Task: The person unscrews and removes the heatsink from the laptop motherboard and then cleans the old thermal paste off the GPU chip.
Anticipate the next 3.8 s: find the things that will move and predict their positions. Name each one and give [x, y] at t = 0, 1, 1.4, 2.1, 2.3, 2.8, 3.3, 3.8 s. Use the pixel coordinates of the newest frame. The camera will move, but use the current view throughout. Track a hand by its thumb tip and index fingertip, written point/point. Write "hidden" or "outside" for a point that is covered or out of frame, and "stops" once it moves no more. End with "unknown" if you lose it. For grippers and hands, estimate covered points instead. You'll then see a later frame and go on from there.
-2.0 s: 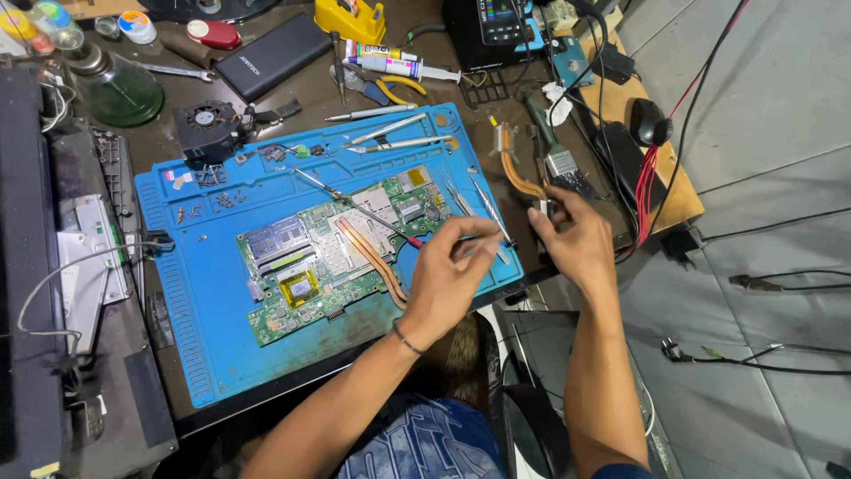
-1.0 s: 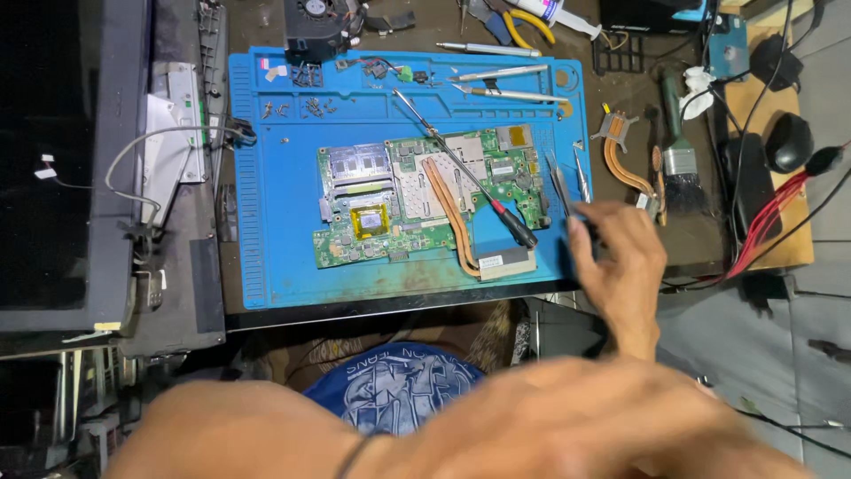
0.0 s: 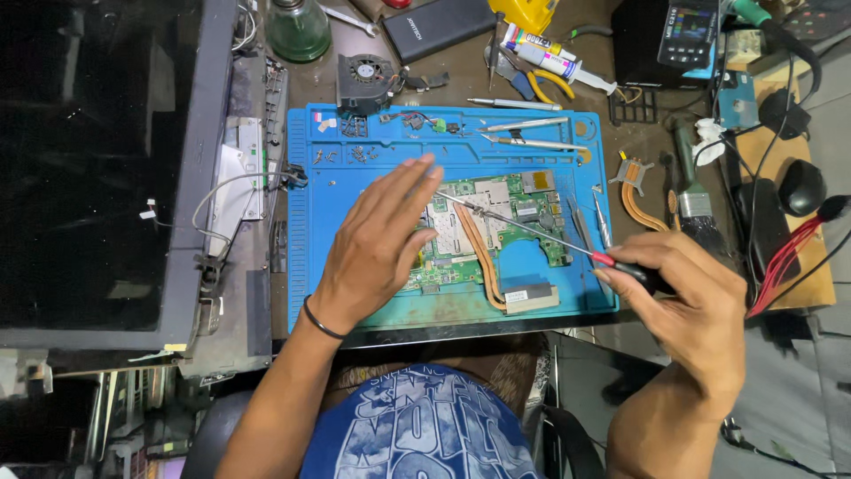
long screwdriver with black and red handle: [558, 242] [628, 215] [628, 238] [623, 263] [629, 269] [633, 284] [623, 291] [653, 271]
left hand: [432, 226]/[438, 173] [442, 228]/[451, 210] [433, 234]/[437, 202] [421, 243]/[426, 223] [371, 209]/[373, 200] [315, 191]/[323, 174] [265, 201]/[268, 174] [360, 236]/[366, 221]
right hand: [598, 273]/[615, 256] [727, 196]/[749, 201] [729, 229]/[739, 234] [718, 255]/[730, 259] [725, 263]/[737, 266] [733, 279]/[747, 282] [716, 285]/[731, 280] [724, 286]/[760, 304]

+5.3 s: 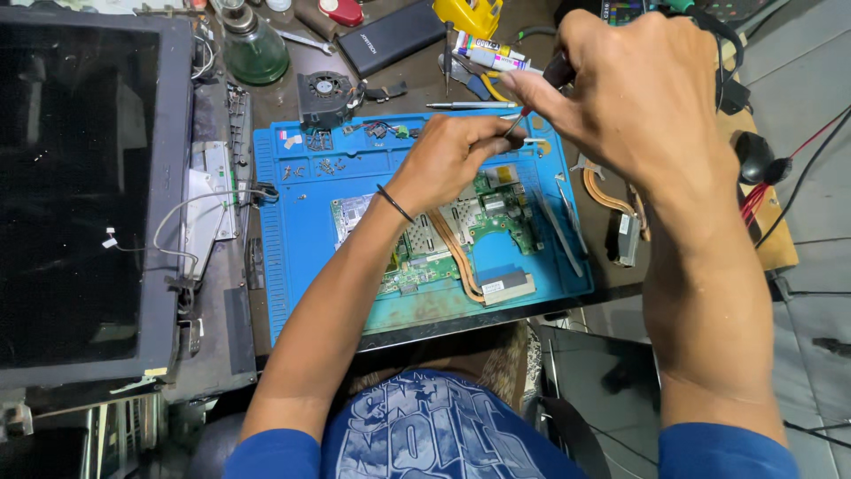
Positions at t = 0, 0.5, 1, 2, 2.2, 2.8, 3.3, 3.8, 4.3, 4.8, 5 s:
long screwdriver with black and red handle: [525, 110] [528, 112] [521, 104] [534, 104] [533, 106] [521, 108] [523, 140] [517, 152] [517, 152] [517, 159] [514, 171]
left hand: [506, 142]/[525, 137] [516, 141]/[515, 140] [520, 141]/[515, 117] [519, 144]/[497, 140] [524, 156]/[497, 140] [507, 155]/[480, 146] [503, 162]/[512, 152] [489, 187]/[497, 178] [488, 186]/[496, 175] [486, 190]/[499, 188] [488, 199]/[497, 194]
right hand: [513, 75]/[580, 77] [512, 82]/[553, 63] [534, 70]/[527, 42] [519, 69]/[556, 39] [522, 66]/[560, 40] [500, 90]/[536, 52] [531, 109]/[531, 65] [517, 125]/[518, 84] [515, 125]/[516, 85] [488, 137]/[554, 121] [510, 186]/[527, 159]

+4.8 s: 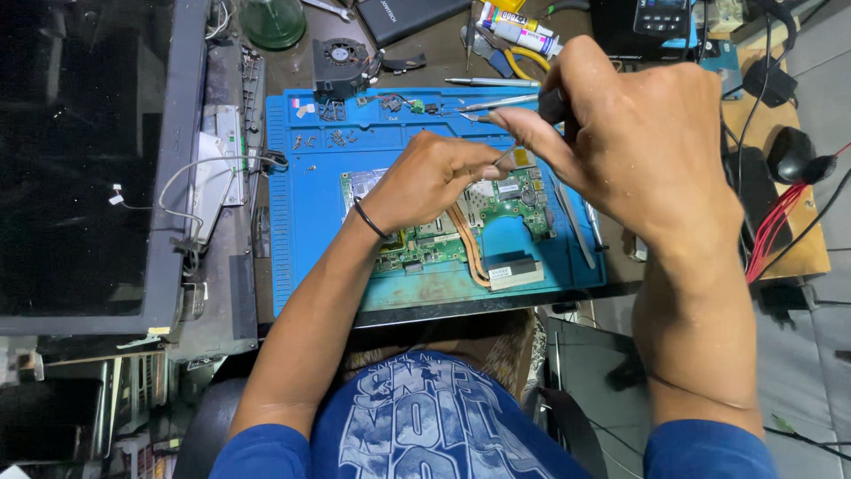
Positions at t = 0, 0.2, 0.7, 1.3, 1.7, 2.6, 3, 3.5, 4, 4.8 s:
long screwdriver with black and red handle: [532, 136] [528, 149] [533, 134] [518, 111] [514, 122] [529, 167] [531, 178] [579, 171] [583, 172] [566, 180]
left hand: [497, 168]/[512, 167] [499, 179]/[509, 174] [522, 171]/[496, 165] [529, 169]/[504, 140] [501, 162]/[507, 156] [521, 204]/[500, 199] [521, 211]/[502, 205] [473, 230]/[470, 196] [388, 182]/[382, 184] [355, 167]/[354, 151]
right hand: [503, 110]/[575, 95] [522, 163]/[542, 134] [474, 104]/[573, 96] [482, 112]/[510, 53] [493, 117]/[511, 70] [521, 128]/[526, 107] [526, 140]/[533, 119] [611, 105]/[632, 101] [619, 102]/[643, 99] [589, 125]/[600, 120]

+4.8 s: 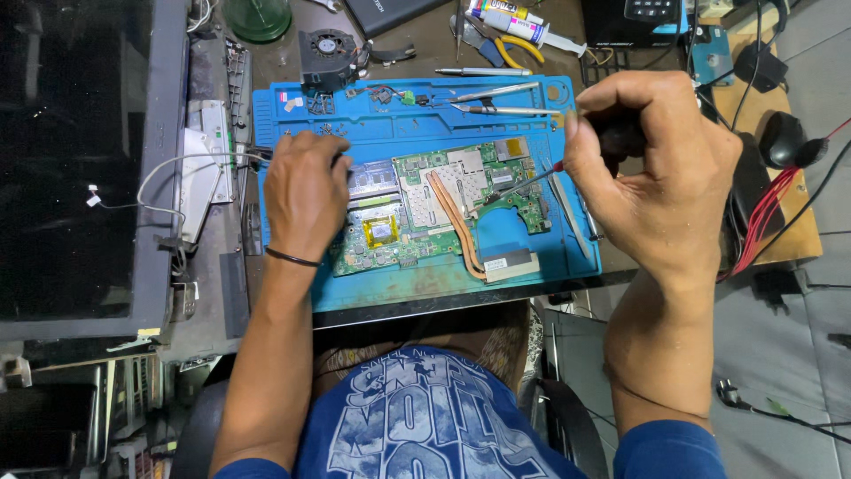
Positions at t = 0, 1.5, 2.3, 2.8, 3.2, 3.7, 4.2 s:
long screwdriver with black and red handle: [560, 166] [544, 190] [549, 167] [549, 154] [546, 152] [556, 149] [592, 154]
left hand: [346, 161]/[344, 144] [526, 205]/[531, 197] [538, 204]/[513, 194] [531, 195]/[515, 184] [522, 184]/[529, 170] [506, 209]/[510, 145] [463, 217]/[459, 207]
right hand: [582, 109]/[593, 104] [562, 209]/[542, 148] [525, 150]/[559, 94] [522, 156]/[571, 70] [556, 139]/[596, 48] [556, 131]/[599, 81] [619, 127]/[690, 81]

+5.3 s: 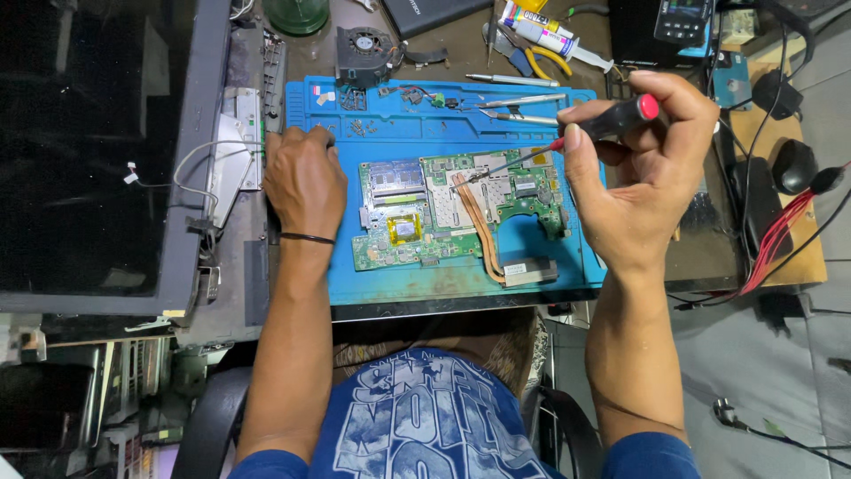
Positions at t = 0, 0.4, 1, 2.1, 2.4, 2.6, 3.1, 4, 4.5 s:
long screwdriver with black and red handle: [556, 145] [520, 149] [526, 148] [514, 143] [522, 140] [509, 133] [516, 124] [517, 124] [572, 136]
left hand: [327, 153]/[327, 142] [470, 175]/[490, 144] [487, 170]/[506, 169] [501, 175]/[483, 172] [504, 171]/[506, 165] [515, 170]/[473, 164] [513, 166]/[483, 163] [500, 164]/[496, 159] [447, 207]/[445, 182]
right hand: [577, 125]/[638, 86] [539, 147]/[541, 79] [502, 116]/[559, 112] [520, 143]/[532, 113] [500, 149]/[515, 71] [501, 122]/[525, 83] [503, 106]/[525, 56] [495, 120]/[520, 72] [559, 118]/[628, 48]

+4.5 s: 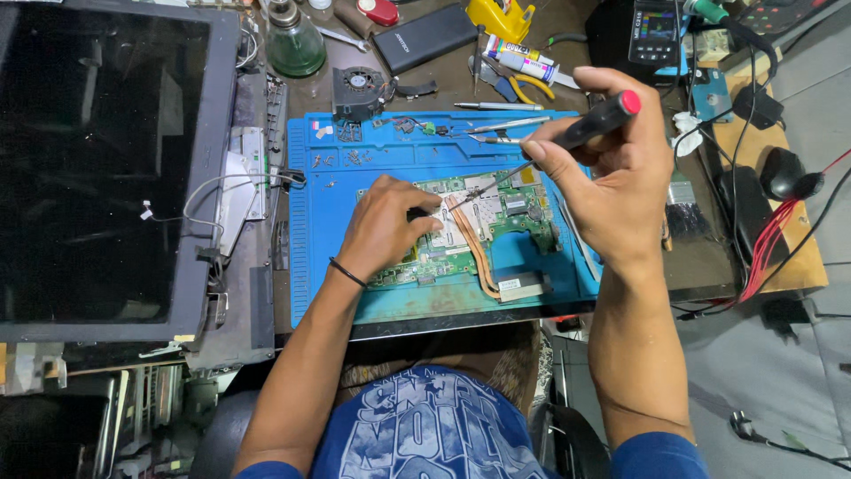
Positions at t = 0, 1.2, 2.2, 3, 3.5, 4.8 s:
long screwdriver with black and red handle: [540, 157] [525, 190] [508, 214] [505, 210] [504, 198] [585, 191]
left hand: [440, 227]/[437, 203] [396, 188]/[395, 178] [489, 232]/[495, 228] [488, 220]/[487, 219] [496, 223]/[493, 223] [455, 246]/[446, 243]
right hand: [527, 142]/[581, 79] [518, 184]/[576, 125] [496, 223]/[517, 200] [479, 225]/[500, 152] [489, 205]/[493, 130] [608, 153]/[688, 105]

